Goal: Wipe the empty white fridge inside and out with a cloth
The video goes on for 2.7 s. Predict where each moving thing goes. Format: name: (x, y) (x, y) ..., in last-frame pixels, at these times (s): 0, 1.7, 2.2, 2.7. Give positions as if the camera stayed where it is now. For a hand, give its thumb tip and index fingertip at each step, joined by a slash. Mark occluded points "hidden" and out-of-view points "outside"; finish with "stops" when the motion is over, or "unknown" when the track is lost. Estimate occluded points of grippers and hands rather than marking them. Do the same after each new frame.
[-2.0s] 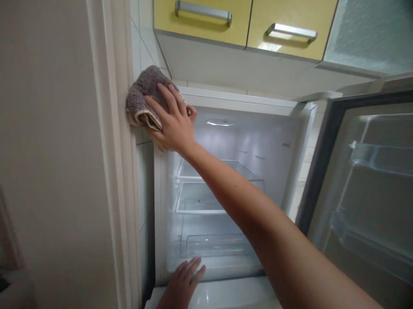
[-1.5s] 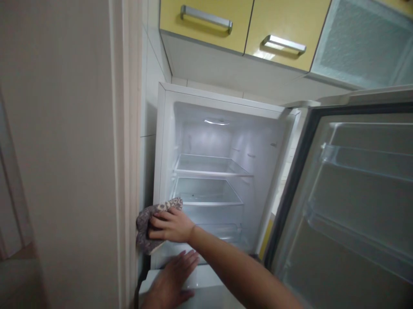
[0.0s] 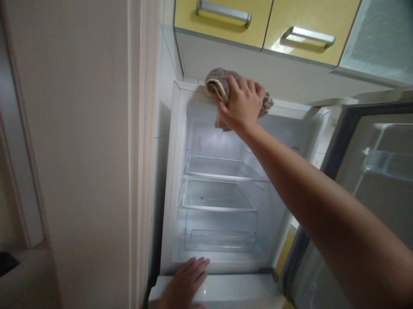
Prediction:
gray-purple patterned cleaning cloth: (231, 94) (166, 251) (176, 260) (186, 269)
left hand: outside/(209, 277) (200, 306)/(210, 294) unknown
right hand: (223, 89)/(225, 86) (156, 275)/(154, 270) unknown

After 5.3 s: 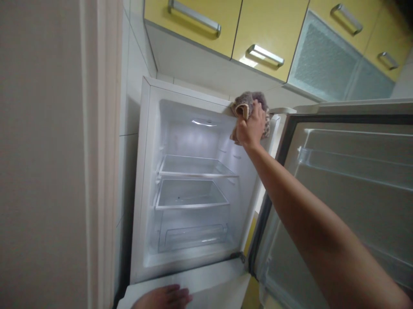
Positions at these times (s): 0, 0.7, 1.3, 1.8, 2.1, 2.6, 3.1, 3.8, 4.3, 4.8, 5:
gray-purple patterned cleaning cloth: (250, 112) (141, 188) (223, 263) (182, 269) (214, 261) (177, 270) (211, 263) (221, 257) (213, 255) (209, 189) (201, 183)
left hand: outside/(184, 308) outside (150, 297)/(161, 278) (156, 287)/(167, 260) (158, 281)/(168, 259) (148, 287)/(163, 259) (155, 282)/(166, 259) (154, 282)/(167, 258) (154, 282)/(167, 260) (153, 283)/(166, 259) (151, 286)/(166, 260)
right hand: (243, 113)/(251, 100) (125, 215)/(120, 197) (219, 277)/(208, 267) (169, 291)/(163, 276) (213, 270)/(204, 264) (159, 297)/(157, 279) (202, 279)/(198, 266) (211, 268)/(215, 255) (210, 261)/(211, 251) (200, 191)/(203, 186) (189, 183)/(194, 179)

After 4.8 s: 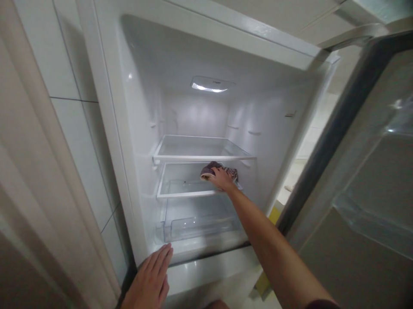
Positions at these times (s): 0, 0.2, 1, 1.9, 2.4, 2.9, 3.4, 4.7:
gray-purple patterned cleaning cloth: (218, 173) (209, 166) (225, 193) (176, 144) (214, 140) (178, 141) (223, 149) (158, 7)
left hand: (161, 273)/(174, 250) (159, 275)/(174, 250) (161, 274)/(175, 249) (156, 275)/(173, 251) (156, 276)/(175, 250) (153, 275)/(174, 248) (167, 230)/(178, 220) (147, 181)/(127, 163)
right hand: (208, 176)/(211, 170) (194, 167)/(201, 162) (222, 192)/(220, 184) (159, 152)/(156, 143) (204, 142)/(207, 137) (165, 149)/(164, 140) (207, 154)/(209, 145) (166, 63)/(146, 43)

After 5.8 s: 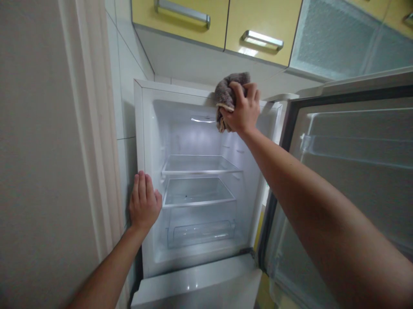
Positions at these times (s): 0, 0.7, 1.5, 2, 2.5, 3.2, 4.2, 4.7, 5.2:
gray-purple patterned cleaning cloth: (231, 99) (142, 106) (168, 153) (199, 159) (220, 163) (184, 156) (206, 165) (202, 220) (193, 237)
left hand: (157, 190)/(147, 175) (156, 190)/(145, 174) (155, 191)/(147, 175) (154, 190)/(147, 176) (155, 191)/(146, 176) (155, 191)/(147, 177) (155, 191)/(149, 175) (196, 220)/(196, 220) unknown
right hand: (221, 104)/(228, 86) (144, 116)/(129, 108) (167, 145)/(168, 138) unknown

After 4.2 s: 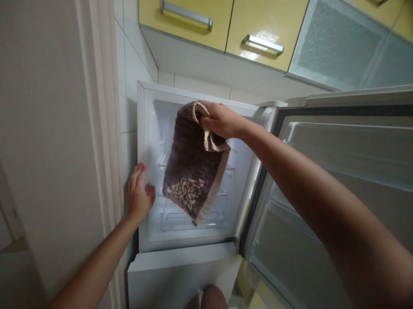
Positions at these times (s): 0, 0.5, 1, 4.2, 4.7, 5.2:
gray-purple patterned cleaning cloth: (195, 161) (187, 206) (178, 218) (183, 128) (202, 128) (174, 130)
left hand: (151, 181)/(147, 167) (183, 206)/(184, 207) unknown
right hand: (201, 119)/(196, 119) (189, 171)/(186, 175) (197, 224)/(177, 217) (178, 129)/(177, 124) (199, 131)/(204, 126) (171, 130)/(169, 123)

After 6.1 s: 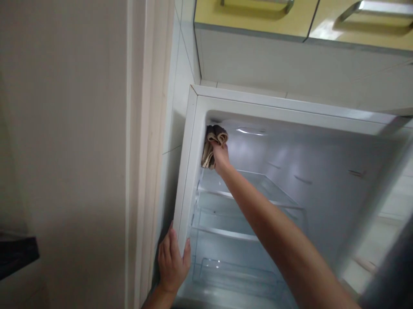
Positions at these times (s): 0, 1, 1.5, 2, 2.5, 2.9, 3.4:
gray-purple patterned cleaning cloth: (214, 144) (182, 224) (185, 202) (212, 150) (212, 159) (236, 191) (294, 196)
right hand: (210, 141)/(210, 135) (178, 229)/(176, 215) (179, 209)/(180, 192) (207, 152)/(206, 148) (204, 160)/(203, 159) (243, 195)/(234, 189) (293, 193)/(291, 195)

